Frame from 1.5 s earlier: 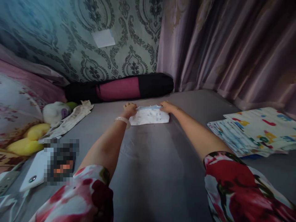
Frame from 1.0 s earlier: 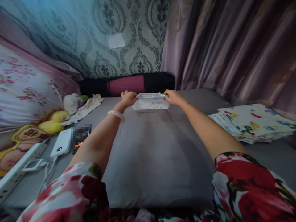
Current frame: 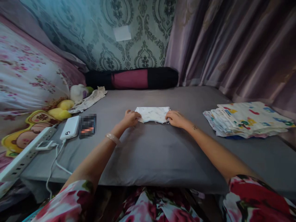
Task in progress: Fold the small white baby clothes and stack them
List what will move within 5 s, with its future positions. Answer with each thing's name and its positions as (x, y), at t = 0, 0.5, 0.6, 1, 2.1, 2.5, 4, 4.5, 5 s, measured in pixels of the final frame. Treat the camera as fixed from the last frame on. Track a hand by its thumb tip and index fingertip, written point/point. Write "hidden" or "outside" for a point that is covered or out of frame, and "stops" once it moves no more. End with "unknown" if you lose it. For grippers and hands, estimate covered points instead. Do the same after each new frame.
left hand: (136, 119)/(142, 118) (151, 114)/(152, 109) (151, 114)/(152, 109) (151, 114)/(150, 109) (147, 111)/(145, 107) (148, 113)/(146, 109) (148, 113)/(148, 110) (145, 114)/(146, 113) (141, 114)/(145, 112)
right hand: (170, 118)/(165, 119) (153, 112)/(151, 109) (153, 113)/(151, 109) (153, 113)/(153, 108) (161, 111)/(162, 107) (159, 113)/(160, 109) (151, 113)/(151, 108) (150, 112)/(149, 108) (147, 113)/(148, 108)

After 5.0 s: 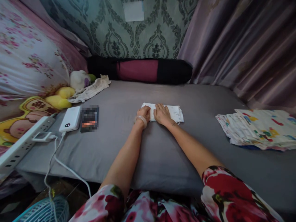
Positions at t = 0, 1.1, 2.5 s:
left hand: (148, 111)/(152, 109) (137, 104)/(139, 102) (154, 111)/(155, 108)
right hand: (155, 110)/(156, 105) (146, 109)/(147, 103) (158, 110)/(157, 105)

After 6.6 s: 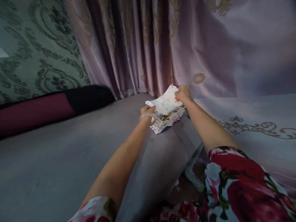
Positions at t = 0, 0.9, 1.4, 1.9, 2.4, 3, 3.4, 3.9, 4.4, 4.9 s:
small folded white baby garment: (164, 102) (166, 108) (165, 109) (160, 111) stops
left hand: (155, 106)/(153, 110) (160, 112)/(158, 116) (164, 113)/(162, 109) (151, 104)/(151, 100) (65, 58)/(81, 66) outside outside outside outside (21, 139)/(16, 134)
right hand: (175, 92)/(176, 95) (179, 99)/(178, 98) (168, 99)/(169, 99) (167, 99)/(169, 96) (125, 110)/(125, 105) (83, 145)/(86, 139) (83, 146)/(86, 139) (83, 146)/(86, 140) (82, 146)/(84, 140) (83, 146)/(83, 141)

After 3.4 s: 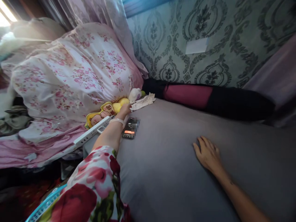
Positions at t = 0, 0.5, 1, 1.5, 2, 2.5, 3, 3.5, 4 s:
white patterned long-sleeved baby shirt: (143, 102) (143, 102) (147, 101) (161, 112) (183, 124) (190, 129) (207, 131) (262, 167) (239, 162)
left hand: (129, 111)/(132, 108) (131, 112)/(130, 108) (150, 106)/(148, 108) (176, 110)/(175, 105) (216, 126)/(220, 125) (215, 128)/(220, 122) (212, 121)/(206, 120) (233, 118)/(219, 122) (228, 123)/(213, 119)
right hand: (195, 144)/(197, 138) (195, 144)/(197, 139) (195, 144)/(196, 138) (196, 145)/(196, 139) (195, 145)/(193, 139) (199, 144)/(200, 143) (244, 141)/(242, 132) outside outside

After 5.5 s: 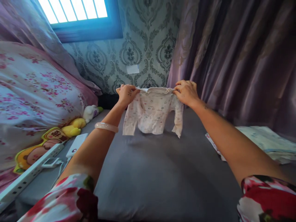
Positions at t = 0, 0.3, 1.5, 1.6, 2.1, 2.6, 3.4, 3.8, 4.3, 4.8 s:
white patterned long-sleeved baby shirt: (154, 110) (156, 110) (157, 119) (158, 116) (155, 109) (155, 131) (156, 143) (155, 139) stops
left hand: (139, 91)/(137, 92) (143, 101)/(140, 102) (146, 97)/(144, 99) (144, 95)/(141, 98) (141, 94)/(139, 98) (138, 100)/(136, 103) (145, 120)/(144, 122) (144, 118)/(143, 120) (144, 118)/(144, 119) (149, 117)/(148, 118)
right hand: (170, 89)/(171, 91) (170, 101)/(172, 101) (170, 97)/(171, 98) (170, 94)/(172, 97) (168, 93)/(170, 95) (169, 100)/(172, 102) (165, 121)/(165, 122) (162, 119)/(162, 120) (161, 118)/(161, 118) (158, 118)/(158, 117)

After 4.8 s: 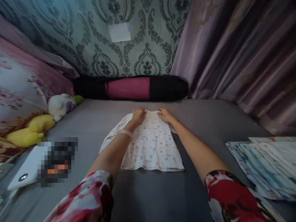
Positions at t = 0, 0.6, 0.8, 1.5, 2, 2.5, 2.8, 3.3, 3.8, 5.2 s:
left hand: (146, 112)/(145, 113) (145, 111)/(143, 109) (153, 115)/(153, 112) (169, 122)/(172, 120) (171, 123)/(173, 120) (171, 123)/(173, 121) (171, 123)/(174, 121) (173, 125)/(175, 121) (173, 125)/(175, 121) (166, 130)/(166, 124)
right hand: (158, 113)/(158, 111) (162, 111)/(161, 109) (178, 116)/(177, 117) (196, 144)/(193, 139) (213, 146)/(201, 140) (204, 137)/(204, 136) (206, 134)/(206, 134) (209, 128)/(208, 127) (212, 134)/(213, 131) (193, 127)/(193, 124)

